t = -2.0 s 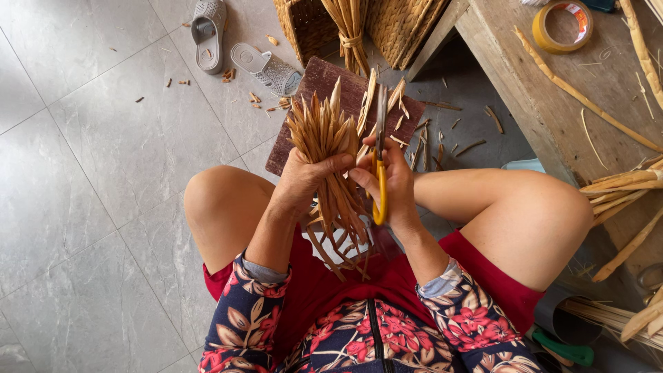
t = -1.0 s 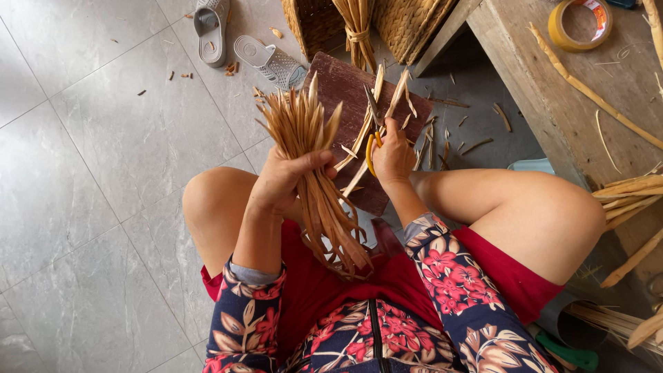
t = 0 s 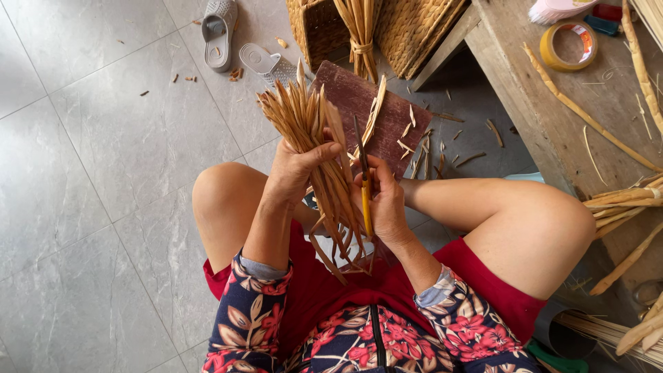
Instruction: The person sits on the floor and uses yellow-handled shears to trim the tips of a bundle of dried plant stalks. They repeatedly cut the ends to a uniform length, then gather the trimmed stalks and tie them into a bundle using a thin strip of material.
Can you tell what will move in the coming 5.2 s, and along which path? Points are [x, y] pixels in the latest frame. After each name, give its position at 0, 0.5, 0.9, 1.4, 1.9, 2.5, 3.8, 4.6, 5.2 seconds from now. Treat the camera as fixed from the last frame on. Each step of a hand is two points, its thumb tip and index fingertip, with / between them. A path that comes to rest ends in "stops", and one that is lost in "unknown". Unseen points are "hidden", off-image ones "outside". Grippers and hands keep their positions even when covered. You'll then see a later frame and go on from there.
yellow-handled shears: [365, 178] [370, 186] [369, 182] [373, 176] [383, 165] [383, 175] [376, 177] [396, 140] [382, 138]
bundle of trimmed dried stalks: [319, 163] [323, 166] [329, 168] [331, 170] [335, 172] [338, 177] [335, 174] [315, 172] [306, 165]
pale dried stalk piece: [341, 147] [348, 151] [352, 150] [355, 151] [359, 150] [364, 152] hidden hidden hidden
left hand: [336, 148]/[332, 132] [340, 147]/[333, 138] [349, 151]/[344, 142] [352, 155]/[348, 145] [355, 159]/[350, 149] [355, 164]/[356, 155] [355, 157]/[353, 149] [330, 158]/[335, 151] [322, 146]/[318, 140]
right hand: [351, 186]/[358, 161] [350, 190]/[364, 155] [349, 185]/[363, 155] [352, 180]/[361, 155] [359, 176]/[371, 151] [366, 179]/[359, 156] [359, 179]/[359, 161] [379, 141]/[394, 126] [364, 142]/[375, 120]

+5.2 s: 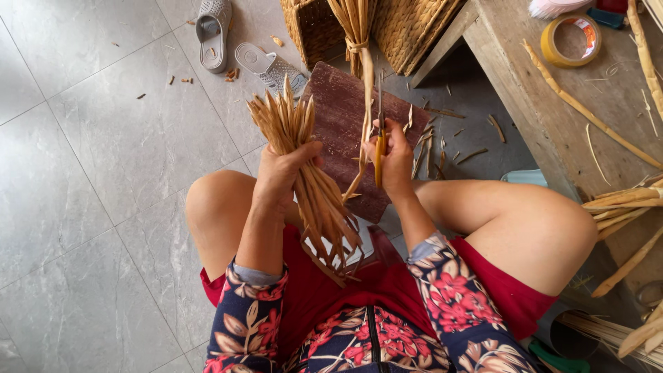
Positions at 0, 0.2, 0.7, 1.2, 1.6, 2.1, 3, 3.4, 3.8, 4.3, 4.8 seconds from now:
yellow-handled shears: [380, 137] [370, 160] [397, 140] [413, 140] [402, 142] [411, 139] [355, 181] [355, 180] [356, 178] [359, 177] [375, 162]
bundle of trimmed dried stalks: [302, 166] [313, 156] [333, 172] [340, 178] [340, 177] [346, 178] [322, 161] [324, 161] [324, 162] [325, 163] [331, 168]
pale curved stalk piece: [367, 124] [331, 131] [359, 146] [391, 152] [371, 156] [378, 154] hidden hidden hidden hidden hidden
left hand: [318, 147]/[314, 140] [330, 138]/[327, 124] [356, 163]/[352, 154] [363, 172]/[362, 165] [363, 166]/[362, 156] [371, 169]/[371, 156] [329, 138]/[325, 134] [328, 138]/[323, 133] [331, 141]/[328, 136] [334, 143]/[330, 138] [342, 149]/[338, 143]
right hand: [362, 141]/[373, 118] [352, 168]/[360, 143] [364, 151]/[388, 124] [387, 141]/[405, 122] [374, 147]/[389, 127] [390, 142]/[404, 124] [333, 188]/[359, 147] [332, 185]/[357, 152] [332, 185]/[356, 152] [335, 181]/[352, 152] [352, 170]/[360, 145]

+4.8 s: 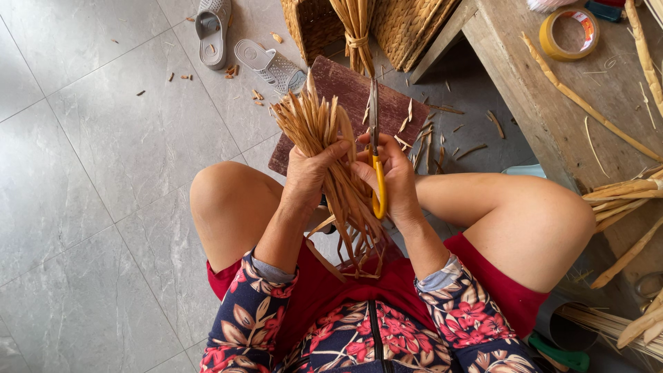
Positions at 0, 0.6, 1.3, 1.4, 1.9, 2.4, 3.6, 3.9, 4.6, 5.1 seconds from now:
yellow-handled shears: [375, 157] [378, 161] [370, 165] [368, 166] [368, 167] [376, 158] [422, 190] [431, 186] [445, 184] [443, 181]
bundle of trimmed dried stalks: [331, 164] [332, 166] [327, 162] [327, 163] [331, 165] [334, 166] [336, 166] [339, 165] [342, 171] [345, 172]
left hand: [343, 144]/[338, 138] [348, 149]/[352, 141] [339, 142]/[333, 136] [340, 143]/[335, 137] [346, 146]/[342, 140] [349, 149]/[345, 142] [361, 151]/[356, 142] [364, 162]/[364, 149] [367, 167]/[365, 155] [369, 174]/[368, 158]
right hand: [353, 165]/[361, 141] [365, 171]/[355, 141] [349, 174]/[355, 153] [346, 176]/[353, 153] [347, 171]/[352, 158] [356, 163]/[362, 147] [397, 201]/[417, 164] [405, 198]/[424, 160] [415, 197]/[433, 158] [418, 196]/[431, 158]

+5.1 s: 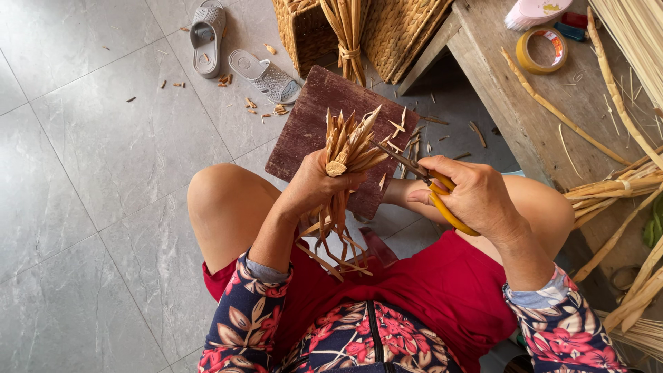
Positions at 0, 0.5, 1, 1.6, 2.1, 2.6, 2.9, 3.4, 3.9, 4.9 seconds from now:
yellow-handled shears: [433, 183] [442, 170] [457, 167] [551, 152] [575, 151] stops
bundle of trimmed dried stalks: [340, 176] [344, 184] [342, 183] [330, 170] [369, 96] outside outside [285, 22] [305, 56] [433, 206]
left hand: [363, 177]/[361, 163] [367, 195]/[371, 175] [366, 192]/[370, 173] [353, 161]/[351, 147] [401, 86]/[407, 70] outside outside outside [358, 68]/[355, 34] [410, 244]/[417, 231]
right hand: [410, 198]/[422, 162] [417, 189]/[434, 148] [432, 177]/[442, 148] [546, 152]/[575, 129] [384, 175]/[400, 99] [379, 211]/[371, 193] [387, 136]/[429, 3] [334, 196]/[325, 175] [428, 206]/[440, 135] [472, 185]/[471, 128]

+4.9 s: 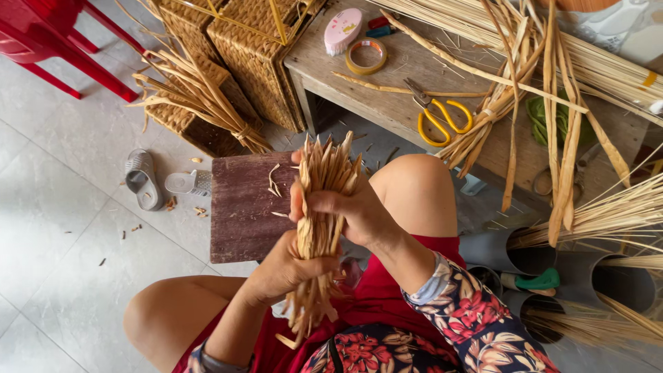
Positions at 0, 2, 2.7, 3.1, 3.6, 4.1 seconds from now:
bundle of trimmed dried stalks: [319, 228] [242, 329] [184, 253] [313, 188] [237, 177] [267, 178]
long dried stalk: [479, 73] [479, 73] [479, 73] [479, 73] [501, 74] [457, 82]
long tan dried stalk: [515, 104] [515, 104] [545, 88] [375, 172] [402, 217] [412, 233]
left hand: [334, 266]/[339, 251] [126, 247]/[122, 245] [154, 208]/[158, 203] [316, 164]/[330, 153] [241, 160]/[247, 150] [278, 169]/[282, 160]
right hand: [309, 202]/[293, 159] [568, 96]/[571, 86] [554, 80]/[553, 85] [360, 156]/[356, 147] [455, 76]/[457, 52] [444, 85]/[445, 82]

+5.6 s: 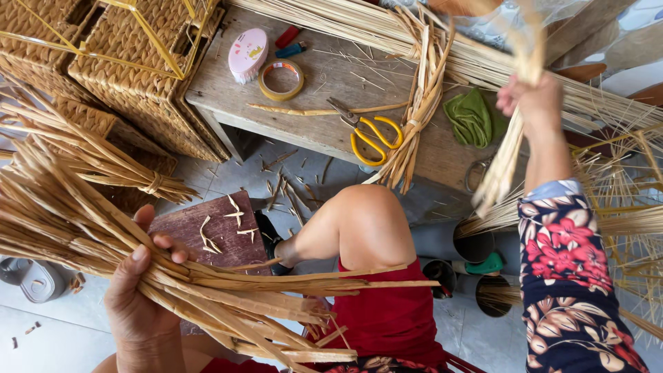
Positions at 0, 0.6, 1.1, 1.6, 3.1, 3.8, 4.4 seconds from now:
yellow-handled shears: [368, 133] [368, 133] [368, 133] [368, 133] [398, 128] [444, 164] [444, 164]
bundle of trimmed dried stalks: [155, 267] [174, 265] [212, 235] [203, 236] [85, 290] [114, 270] [132, 249]
short thin dried stalk: [326, 112] [326, 112] [326, 112] [326, 112] [326, 112] [320, 110] [281, 30]
small bunch of flat dried stalks: [526, 93] [500, 64] [310, 133] [232, 234] hidden hidden hidden
left hand: [141, 253]/[150, 213] [163, 244]/[175, 214] [204, 217]/[218, 198] [187, 218]/[202, 195] [74, 271]/[52, 252] [119, 257]/[109, 220] [155, 241]/[148, 214]
right hand: [513, 78]/[513, 76] [480, 56]/[476, 65] [257, 129]/[265, 116] [225, 238]/[204, 238] [404, 130]/[407, 103] [340, 112]/[332, 98] [315, 29]/[300, 28]

